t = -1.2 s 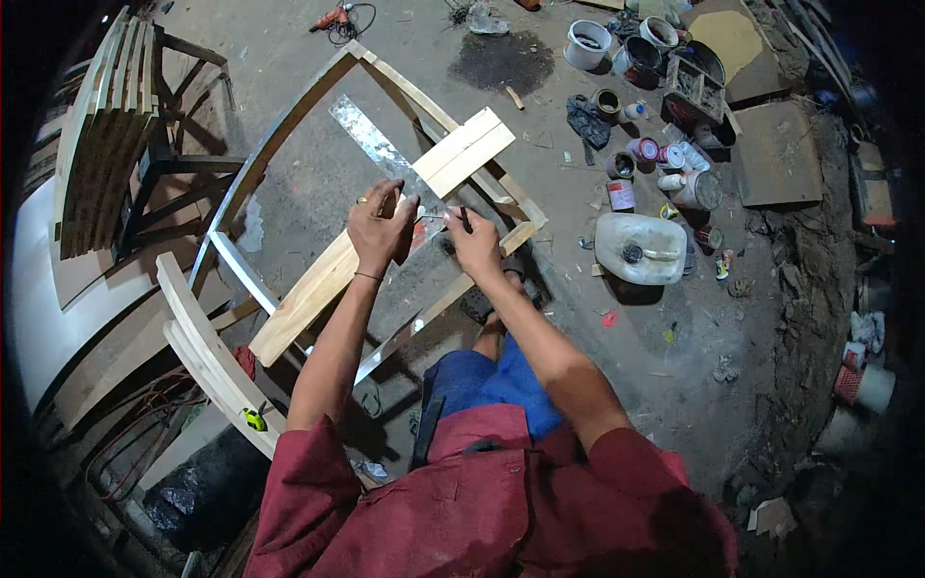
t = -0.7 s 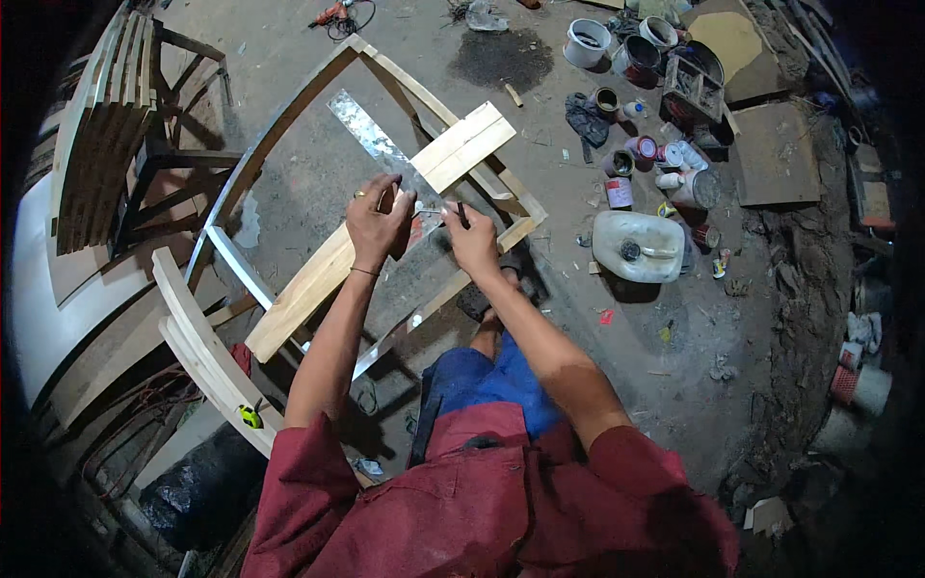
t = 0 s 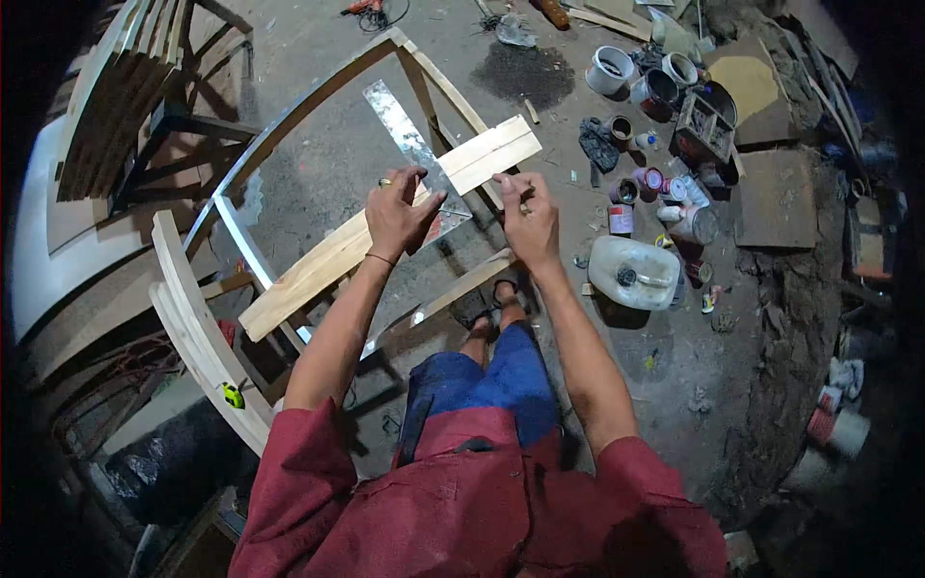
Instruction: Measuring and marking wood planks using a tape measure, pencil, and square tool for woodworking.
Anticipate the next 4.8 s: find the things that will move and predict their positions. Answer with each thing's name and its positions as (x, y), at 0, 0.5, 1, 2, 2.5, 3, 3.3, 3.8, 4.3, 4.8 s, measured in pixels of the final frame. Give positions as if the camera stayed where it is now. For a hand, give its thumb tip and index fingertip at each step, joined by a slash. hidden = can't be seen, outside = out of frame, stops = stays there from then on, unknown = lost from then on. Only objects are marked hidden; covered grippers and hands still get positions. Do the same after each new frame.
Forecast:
metal try square: (419, 156) (415, 152) (417, 153) (294, 281) (245, 298) stops
black pencil: (509, 185) (464, 178) (523, 259) (354, 328) (303, 339) (300, 338) stops
left hand: (443, 197)/(422, 176) (444, 197)/(423, 177) (441, 197)/(421, 175) (240, 317)/(229, 304) (251, 320)/(245, 303) (256, 318)/(253, 302) stops
right hand: (505, 184)/(505, 190) (460, 181)/(457, 163) (507, 253)/(517, 256) (339, 326)/(343, 319) (288, 340)/(293, 336) (286, 337)/(291, 331) stops

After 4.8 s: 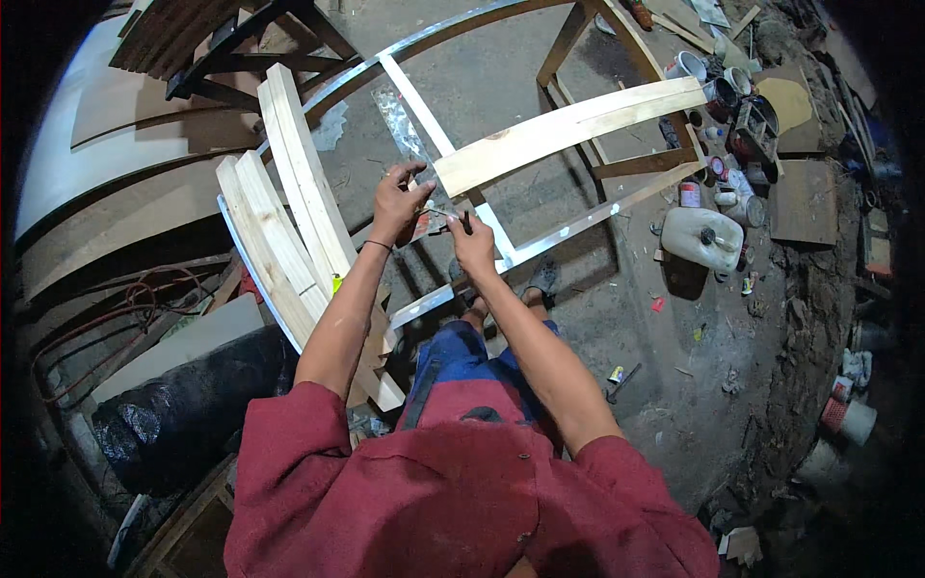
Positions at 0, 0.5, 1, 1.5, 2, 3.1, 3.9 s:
black pencil: (467, 223) (469, 221) (467, 221) (498, 213) (459, 181) (449, 153) (515, 269)
right hand: (449, 217)/(450, 215) (450, 217)/(450, 215) (451, 216)/(450, 219) (478, 203)/(485, 212) (457, 185)/(454, 170) (434, 152)/(437, 148) (499, 267)/(507, 266)

